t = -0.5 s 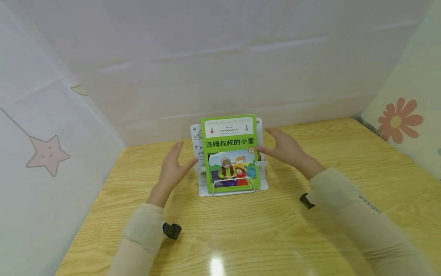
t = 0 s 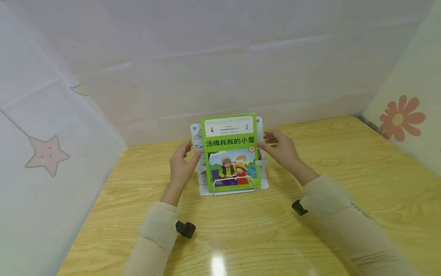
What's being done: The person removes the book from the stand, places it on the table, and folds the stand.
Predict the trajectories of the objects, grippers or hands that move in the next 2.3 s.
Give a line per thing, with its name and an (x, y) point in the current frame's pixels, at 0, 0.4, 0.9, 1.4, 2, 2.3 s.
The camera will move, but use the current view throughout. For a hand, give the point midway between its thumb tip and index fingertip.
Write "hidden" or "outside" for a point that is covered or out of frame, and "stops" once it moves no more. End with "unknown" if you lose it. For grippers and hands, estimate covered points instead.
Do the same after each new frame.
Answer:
left hand: (200, 145) (203, 148) (207, 149) stops
right hand: (266, 138) (262, 143) stops

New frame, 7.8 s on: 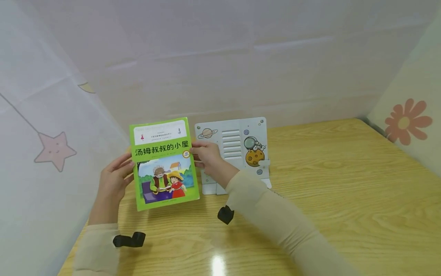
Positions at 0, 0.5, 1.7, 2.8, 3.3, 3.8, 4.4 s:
green illustrated book: (165, 163) (159, 172) (159, 185) stops
left hand: (134, 159) (132, 166) (140, 179) (143, 184) (143, 183) (140, 181) (146, 167)
right hand: (193, 146) (185, 156) (188, 172) (189, 177) (188, 179) (187, 180) (187, 174)

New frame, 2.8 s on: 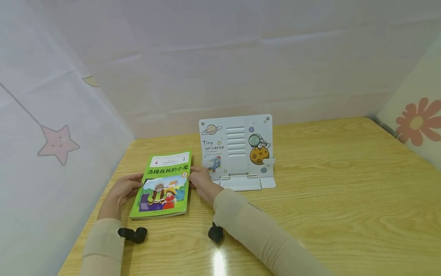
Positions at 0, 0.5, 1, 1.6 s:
left hand: (146, 180) (145, 179) (143, 177) (149, 163)

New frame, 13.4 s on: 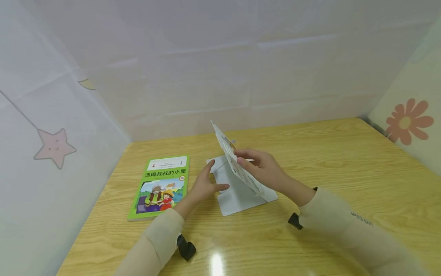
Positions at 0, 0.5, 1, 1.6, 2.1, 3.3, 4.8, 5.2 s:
right hand: (240, 158) (239, 174) (242, 177) (242, 177) (243, 177) (254, 171) (265, 164) (267, 164)

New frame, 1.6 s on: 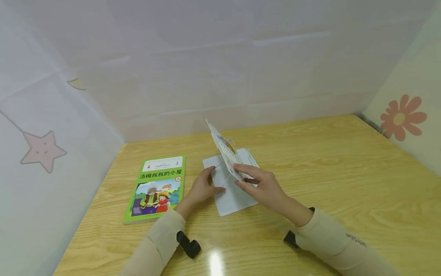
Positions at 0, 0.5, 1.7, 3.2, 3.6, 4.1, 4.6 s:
white folding book stand: (232, 171) (232, 171) (237, 170) (242, 167) stops
right hand: (240, 177) (241, 177) (252, 171) (263, 163) stops

